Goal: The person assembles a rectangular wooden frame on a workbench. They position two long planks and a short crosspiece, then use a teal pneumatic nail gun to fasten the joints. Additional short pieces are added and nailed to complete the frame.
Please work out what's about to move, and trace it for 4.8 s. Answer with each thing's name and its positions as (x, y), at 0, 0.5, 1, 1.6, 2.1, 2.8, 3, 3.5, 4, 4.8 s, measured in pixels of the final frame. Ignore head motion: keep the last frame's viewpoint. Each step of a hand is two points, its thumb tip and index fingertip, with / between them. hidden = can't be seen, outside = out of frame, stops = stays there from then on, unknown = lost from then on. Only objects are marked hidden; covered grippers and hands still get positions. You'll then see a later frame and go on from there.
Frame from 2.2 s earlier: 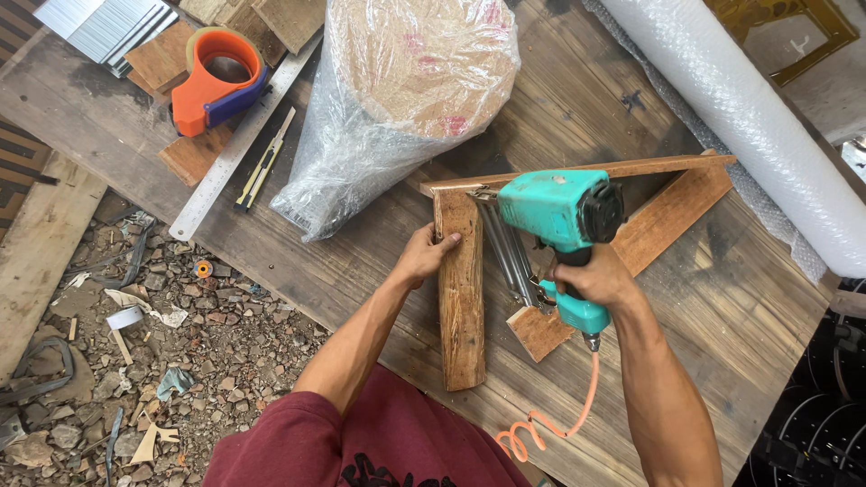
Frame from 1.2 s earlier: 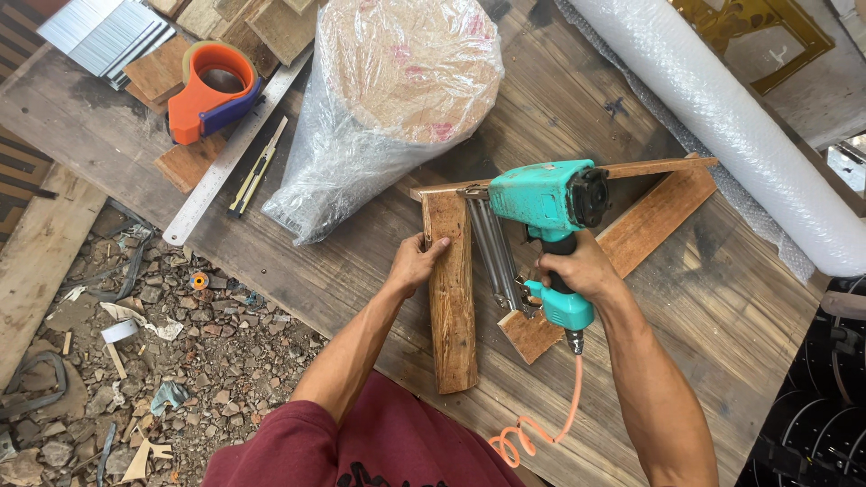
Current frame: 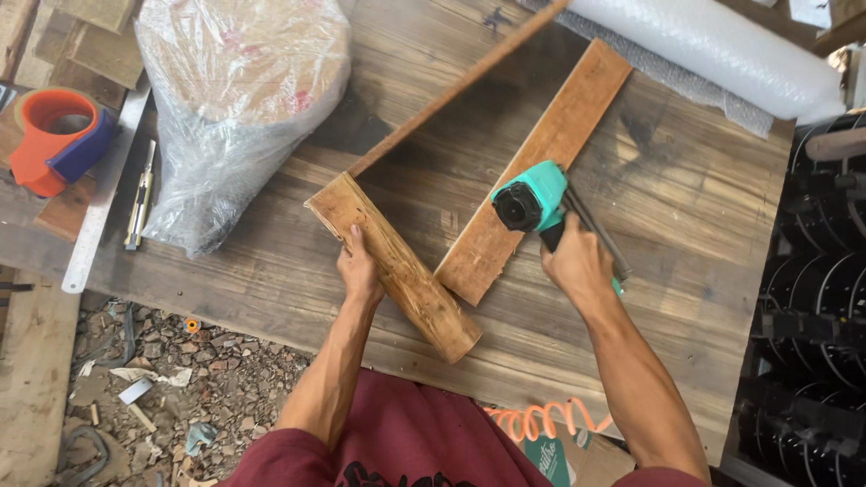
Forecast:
teal pneumatic nail gun: (552, 214) (587, 244) (582, 247) (587, 263) stops
wooden frame section (crosspiece nailed to long plank): (392, 266) (417, 260) (433, 263) (433, 259) (423, 269) (406, 244) (403, 242) (406, 245) (400, 249) (400, 253)
left hand: (354, 226)/(362, 230) (363, 229)/(370, 231) (386, 236)/(390, 237) (342, 221)/(320, 218) (338, 216)/(331, 222) (303, 242)/(292, 235) (301, 239)/(290, 230) (404, 279)/(418, 229) (492, 269)/(464, 238) (470, 273)/(469, 250)
right hand: (547, 249)/(568, 223) (567, 270)/(591, 242) (555, 265)/(587, 238) (462, 310)/(483, 263) (452, 320)/(466, 268) (447, 291)/(450, 236) (440, 285)/(452, 235) (453, 280)/(500, 250) (502, 273)/(494, 276) (508, 263)/(495, 258)

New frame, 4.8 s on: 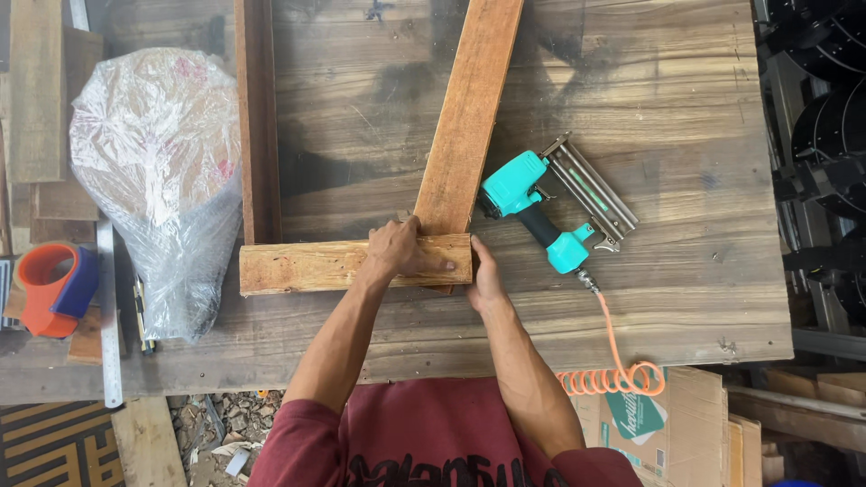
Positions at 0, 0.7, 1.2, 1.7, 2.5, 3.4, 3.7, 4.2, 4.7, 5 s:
left hand: (429, 256)/(423, 234) (450, 277)/(421, 253) (467, 273)/(440, 253) (481, 263)/(450, 242) (479, 241)/(457, 232) (477, 241)/(457, 235) (472, 231)/(460, 226) (482, 234)/(460, 218) (488, 238)/(455, 186) (490, 219)/(466, 182)
right hand: (465, 232)/(459, 231) (458, 233)/(470, 215) (456, 231)/(473, 208) (460, 306)/(478, 248) (463, 281)/(469, 228) (464, 283)/(474, 233) (463, 284)/(471, 239) (466, 283)/(478, 226) (482, 268)/(500, 215) (513, 237)/(538, 192)

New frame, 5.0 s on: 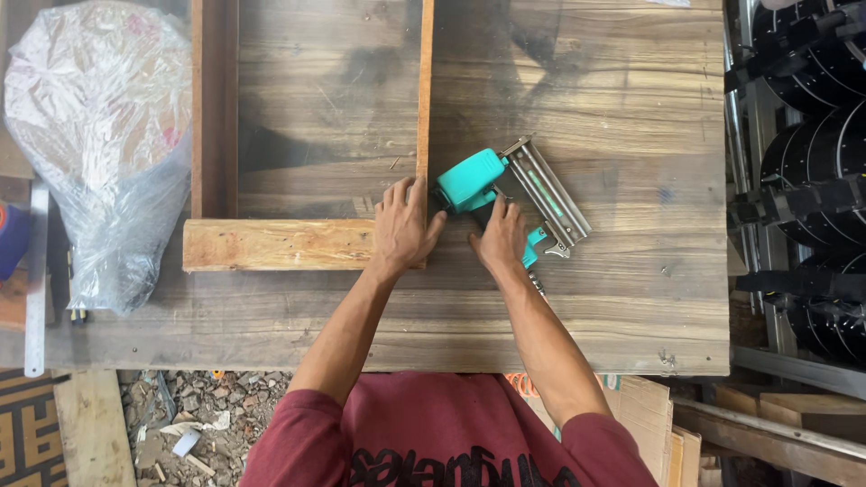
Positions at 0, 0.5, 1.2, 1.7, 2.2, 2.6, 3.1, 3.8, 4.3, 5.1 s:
teal pneumatic nail gun: (498, 200) (506, 195) (507, 252) (488, 314) (487, 332) (480, 328) (473, 326) (481, 334) (506, 301) (484, 163)
left hand: (443, 218)/(422, 178) (417, 220)/(417, 210) (409, 234)/(414, 233) (404, 251)/(406, 237) (408, 257)/(411, 233) (409, 258)/(412, 233) (409, 261)/(413, 236) (405, 258)/(409, 235) (405, 256)/(406, 231) (402, 232)/(396, 228)
right hand: (472, 238)/(500, 196) (491, 229)/(513, 190) (543, 290)/(544, 267) (521, 336)/(489, 295) (511, 356)/(485, 312) (499, 356)/(478, 315) (494, 353)/(477, 318) (503, 361)/(487, 328) (547, 330)/(527, 306) (502, 201)/(517, 193)

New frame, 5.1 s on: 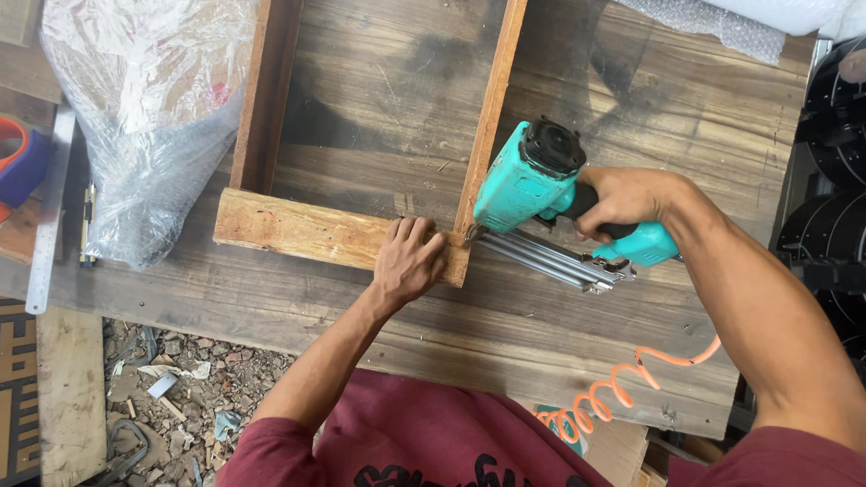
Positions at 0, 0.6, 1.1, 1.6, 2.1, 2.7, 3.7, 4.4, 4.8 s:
teal pneumatic nail gun: (558, 203) (554, 183) (552, 180) (557, 181) (561, 205) (548, 218) (540, 251) stops
right hand: (566, 246)/(583, 241) (570, 224)/(587, 221) (570, 218)/(592, 215) (571, 219)/(593, 215) (579, 250)/(595, 244) (566, 263)/(590, 260) (563, 301)/(588, 298) (561, 299)/(585, 298) (559, 295)/(582, 294)

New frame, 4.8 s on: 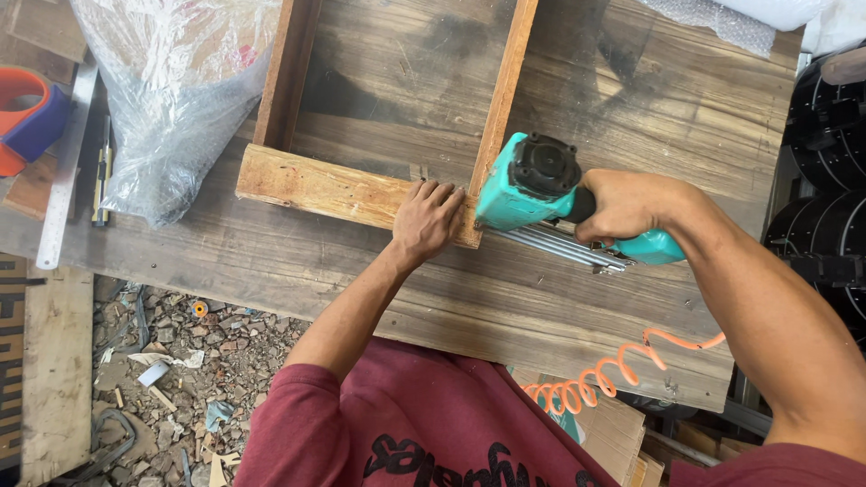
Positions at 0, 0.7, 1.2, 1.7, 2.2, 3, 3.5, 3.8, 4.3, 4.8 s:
teal pneumatic nail gun: (552, 202) (499, 190) (586, 208) (561, 216) (550, 218) stops
wooden frame section (crosspiece nailed to long plank): (359, 195) (363, 198) (360, 202) (359, 200) (361, 219) (222, 117) outside outside outside outside
long reddish wooden plank: (505, 85) (505, 85) (505, 85) (505, 85) (505, 85) (508, 154) (471, 194) (436, 170) (402, 152) (398, 155)
left hand: (462, 206)/(464, 192) (422, 221)/(403, 175) (433, 224)/(405, 194) (464, 219)/(427, 204) (469, 247)/(428, 223) (335, 250)/(315, 196) (373, 142)/(346, 99) (414, 148)/(338, 97) (395, 112)/(361, 102) (418, 141)/(359, 93)
right hand: (576, 243)/(598, 242) (504, 231)/(517, 190) (572, 235)/(601, 211) (531, 234)/(561, 221) (522, 213)/(551, 200) (486, 159)/(492, 156) (439, 199)/(453, 180) (413, 161)/(428, 150) (397, 141)/(402, 132) (494, 134)/(517, 112)

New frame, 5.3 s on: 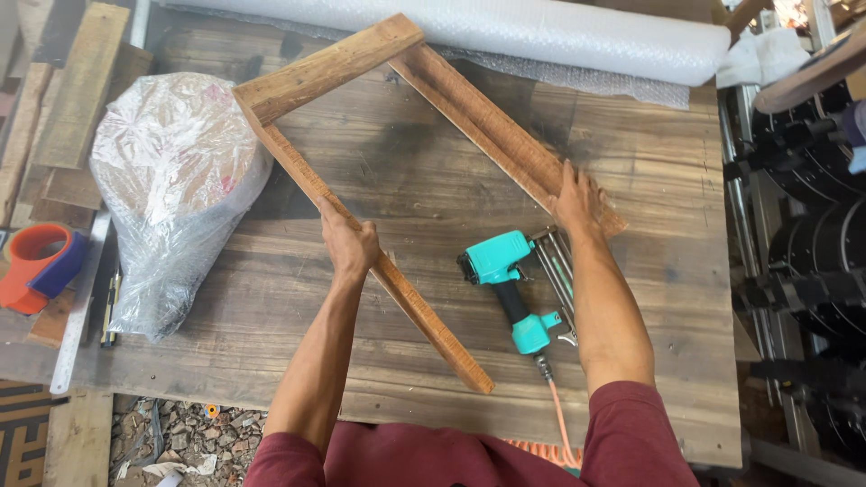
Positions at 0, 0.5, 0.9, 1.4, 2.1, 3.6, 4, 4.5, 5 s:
wooden frame section (crosspiece nailed to long plank): (329, 68) (346, 51) (357, 55) (365, 67) (365, 54) (375, 34) stops
long reddish wooden plank: (363, 246) (356, 232) (314, 249) (257, 230) (256, 201) (261, 169) stops
bunch of short weathered planks: (84, 89) (84, 89) (84, 89) (84, 89) (84, 89) (84, 89) (84, 89) (66, 79) (82, 87)
left hand: (366, 230)/(320, 199) (359, 205)/(321, 165) (308, 204)/(292, 156) (262, 195)/(270, 158) (257, 208)/(249, 171) (251, 294)/(214, 268) (126, 222)/(76, 204) (103, 164)/(56, 143) (84, 145)/(70, 140)
right hand: (553, 197)/(570, 161) (572, 192)/(577, 177) (553, 233)/(558, 219) (474, 290)/(490, 279) (445, 282)/(460, 264) (306, 301)/(310, 267) (190, 256)/(192, 221) (147, 199)/(149, 173) (135, 187)/(142, 163)

